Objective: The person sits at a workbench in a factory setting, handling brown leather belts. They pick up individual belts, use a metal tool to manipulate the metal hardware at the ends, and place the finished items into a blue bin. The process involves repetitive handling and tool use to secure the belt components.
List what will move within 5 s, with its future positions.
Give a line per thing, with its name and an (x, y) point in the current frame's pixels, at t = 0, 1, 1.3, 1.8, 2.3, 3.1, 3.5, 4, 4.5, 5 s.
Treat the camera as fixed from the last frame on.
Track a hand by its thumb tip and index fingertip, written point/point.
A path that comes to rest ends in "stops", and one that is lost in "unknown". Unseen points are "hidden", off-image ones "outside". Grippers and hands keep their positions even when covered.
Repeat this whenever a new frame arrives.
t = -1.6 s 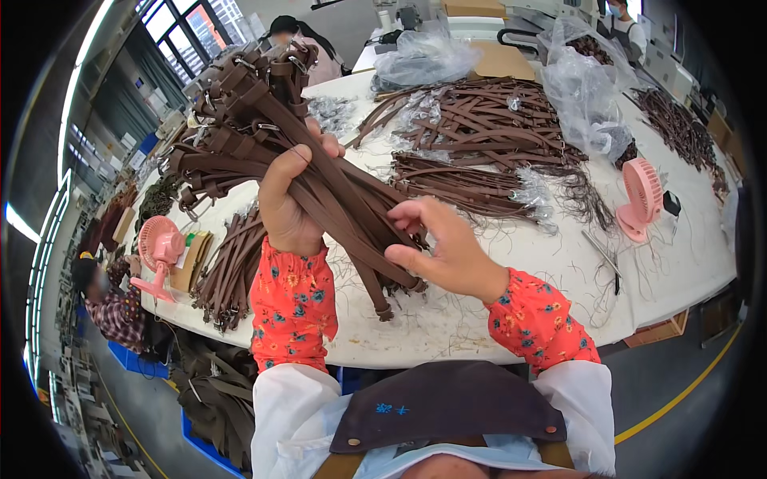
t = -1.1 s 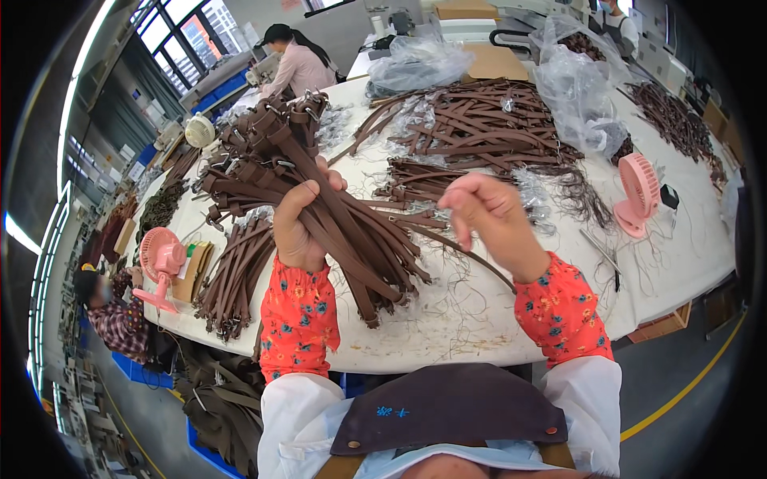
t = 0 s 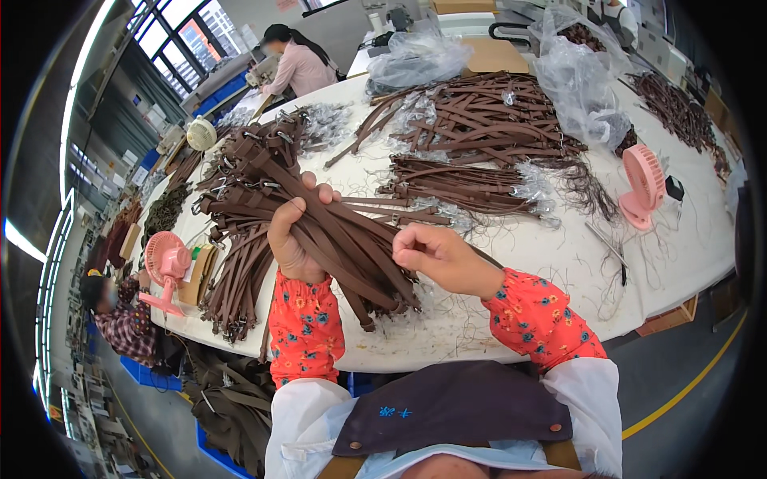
bundle of brown leather belts: (314, 222) (325, 220) (327, 219) (330, 219) (310, 220) (320, 225) (331, 226) (342, 218) (328, 230) (334, 239)
brown leather belt with clasp: hidden (472, 174) (478, 131) (383, 194) stops
brown leather belt with clasp: hidden (466, 346) (466, 346) (466, 346) (462, 343) (437, 201) (335, 251) (336, 262) (378, 209) (353, 259)
left hand: (294, 202)/(308, 182) (310, 196)/(317, 181) (309, 196)/(317, 183) (311, 194)/(319, 181) (289, 196)/(298, 180) (303, 202)/(312, 187) (324, 206)/(334, 186) (335, 199)/(344, 190) (312, 203)/(321, 195) (304, 212)/(316, 209)
right hand: (397, 259)/(399, 255) (468, 9)/(469, 17) outside (459, 52)/(455, 35) (462, 369)/(461, 338) (453, 204)/(428, 186) (347, 206)/(345, 201) (353, 215)/(354, 201) (398, 128)/(397, 107) (413, 281)/(415, 268)

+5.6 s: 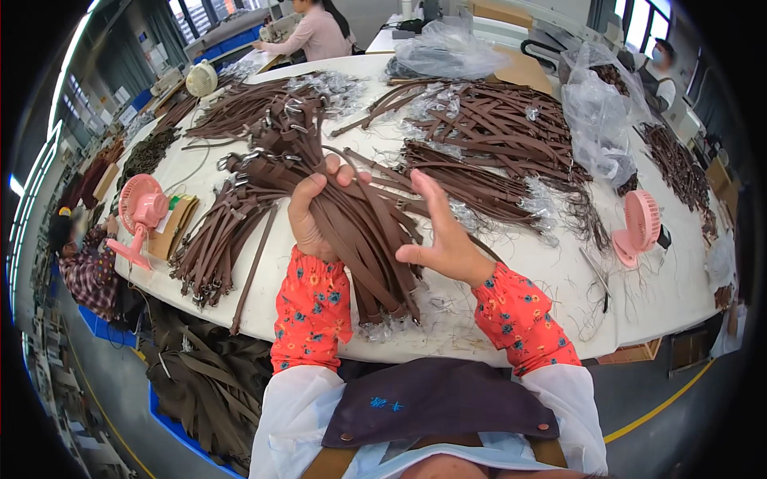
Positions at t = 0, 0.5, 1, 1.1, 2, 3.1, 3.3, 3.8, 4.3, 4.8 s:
bundle of brown leather belts: (338, 206) (388, 201) (437, 193) (438, 182) (562, 79) (526, 109) (529, 110) (542, 111) (494, 136) (490, 147)
left hand: (315, 176)/(328, 171) (383, 184)/(385, 164) (458, 166)/(467, 161) (449, 151)/(463, 140) (432, 262)/(440, 246) (431, 261)/(440, 246) (435, 263)/(444, 248) (436, 275)/(446, 263) (489, 207)/(489, 169) (481, 199)/(484, 195)
right hand: (395, 258)/(416, 176) (383, 285)/(404, 178) (414, 284)/(436, 186) (422, 269)/(444, 180) (573, 96)/(566, 50) (555, 114)/(536, 83) (567, 120)/(556, 93) (566, 129)/(554, 103) (517, 155)/(499, 125) (505, 161)/(493, 127)

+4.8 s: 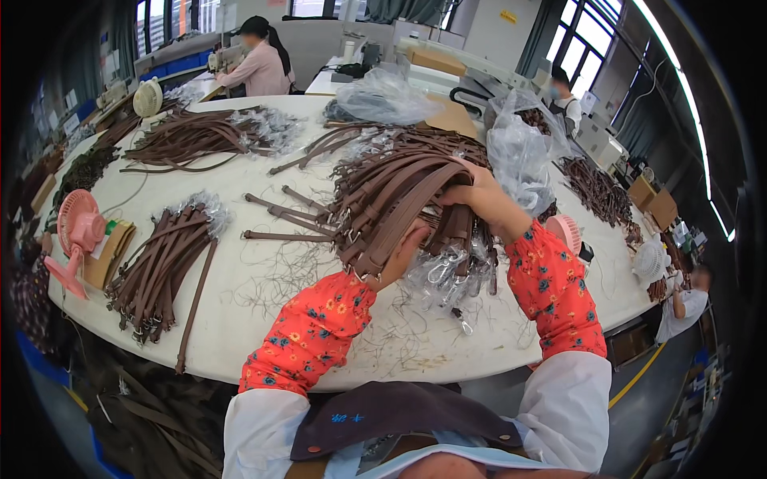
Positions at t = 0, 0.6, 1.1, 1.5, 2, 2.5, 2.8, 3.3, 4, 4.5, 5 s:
bundle of brown leather belts: (431, 186) (471, 202) (432, 225) (405, 238) (440, 234) (504, 233) (494, 234) (475, 269) (470, 280) (484, 286) (472, 292)
left hand: (421, 231)/(424, 228) (358, 280)/(372, 259) (414, 233)/(420, 215) (371, 230)/(377, 219) (294, 249)/(299, 254) (353, 263)/(359, 241) (406, 244)/(415, 227) (430, 221)/(426, 190) (365, 213)/(377, 223) (330, 237)/(336, 217) (418, 233)/(423, 220)
right hand: (445, 197)/(434, 169) (477, 201)/(472, 201) (446, 244)/(445, 240) (416, 255)/(422, 226) (439, 253)/(439, 237) (500, 239)/(486, 237) (492, 251)/(477, 259) (463, 294)/(448, 287) (461, 298)/(446, 293) (467, 308)/(453, 301) (459, 317)/(446, 310)

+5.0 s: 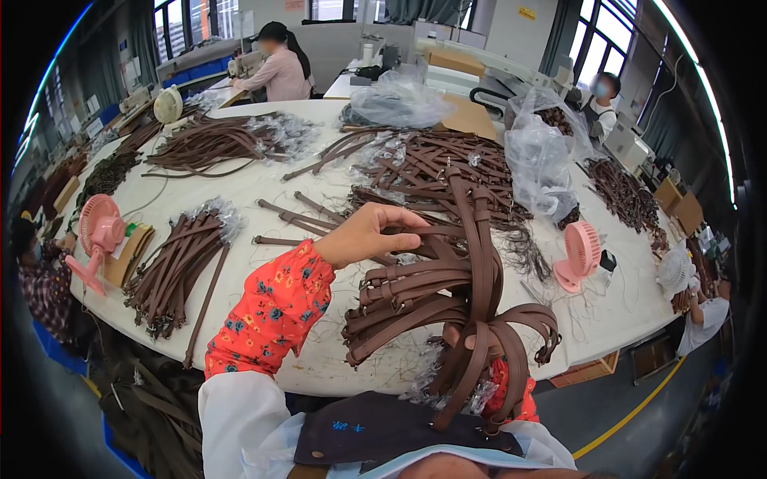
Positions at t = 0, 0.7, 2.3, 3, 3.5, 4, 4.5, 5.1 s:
bundle of brown leather belts: (477, 305) (477, 308) (445, 307) (450, 315) (443, 314) (446, 321) (440, 319) (437, 322)
brown leather belt with clasp: (437, 232) (412, 244) (401, 222) (422, 169) (380, 117) hidden hidden hidden
left hand: (416, 244)/(424, 229) (348, 210)/(355, 210) (352, 131)/(352, 138) (380, 26)/(386, 28) (398, 48)/(405, 58) (391, 314)/(406, 306) (410, 370)/(419, 345) (369, 340)/(371, 314)
right hand: (460, 331)/(449, 322) (456, 337)/(446, 327) (438, 335)/(427, 322) (444, 335)/(433, 321) (438, 334)/(426, 318) stops

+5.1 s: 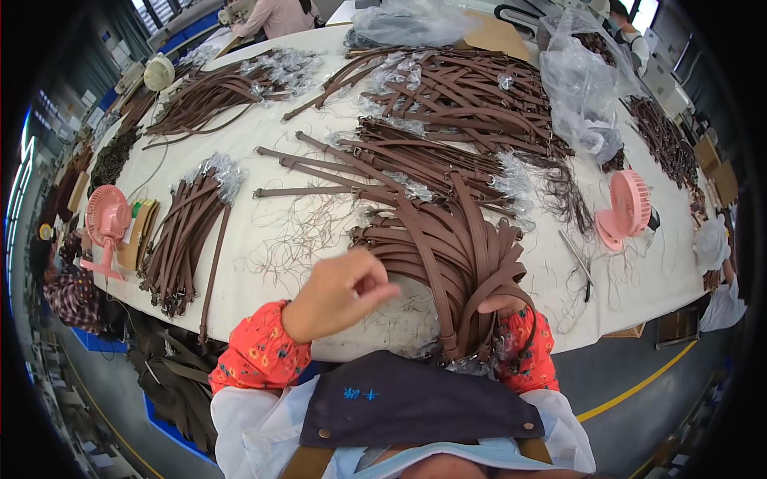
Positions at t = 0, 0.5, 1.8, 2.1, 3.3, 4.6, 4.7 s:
bundle of brown leather belts: (461, 281) (437, 268) (128, 202) (115, 227) (106, 225) (96, 185) (107, 179)
left hand: (382, 306)/(384, 273) (469, 307)/(463, 257) (109, 165)/(101, 153) (96, 206)/(96, 201) (141, 163)/(135, 162) (99, 157)/(96, 154) (115, 182)/(107, 176)
right hand: (465, 301)/(450, 275) (448, 277)/(439, 271) (470, 272)/(457, 253) (468, 267)/(460, 253) (470, 265)/(464, 252) (477, 269)/(471, 259) (474, 268)/(468, 259)

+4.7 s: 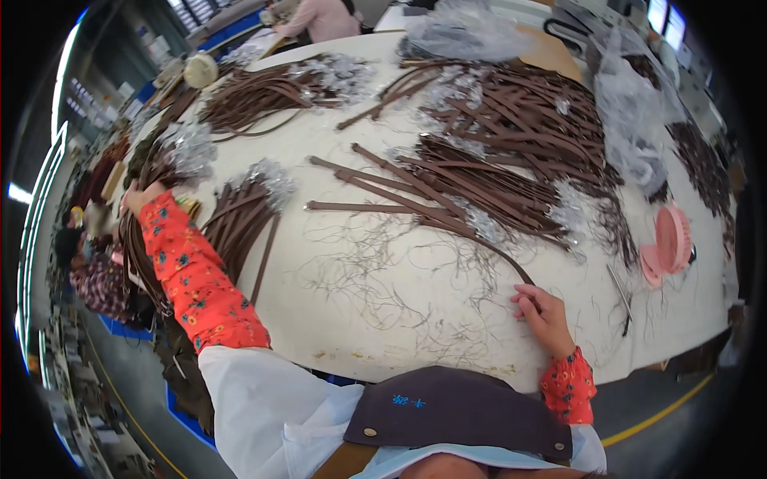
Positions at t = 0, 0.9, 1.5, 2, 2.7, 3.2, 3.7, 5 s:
bundle of brown leather belts: (146, 180) (219, 235) (222, 243) stops
brown leather belt with clasp: (461, 231) (461, 231) (501, 252) (519, 279) (487, 286) (487, 286) (487, 286) (463, 268)
silver pen-shaped metal tool: (618, 289) (617, 286) (604, 294) (562, 314) (538, 298) (483, 276) (492, 281) (554, 286)
left hand: (155, 183)/(146, 176) (228, 199)/(218, 193) (533, 318)/(548, 304) (480, 277)/(487, 267) (388, 276)/(402, 243) (483, 271)/(494, 270) (494, 280)/(506, 284) (497, 309)/(500, 300)
right hand: (525, 299)/(519, 288) (626, 307)/(632, 295) (598, 303)/(597, 304) (552, 316)/(551, 309) (544, 309)/(548, 292) (503, 301)/(510, 295) (507, 301)/(505, 294) (553, 279)/(536, 285)

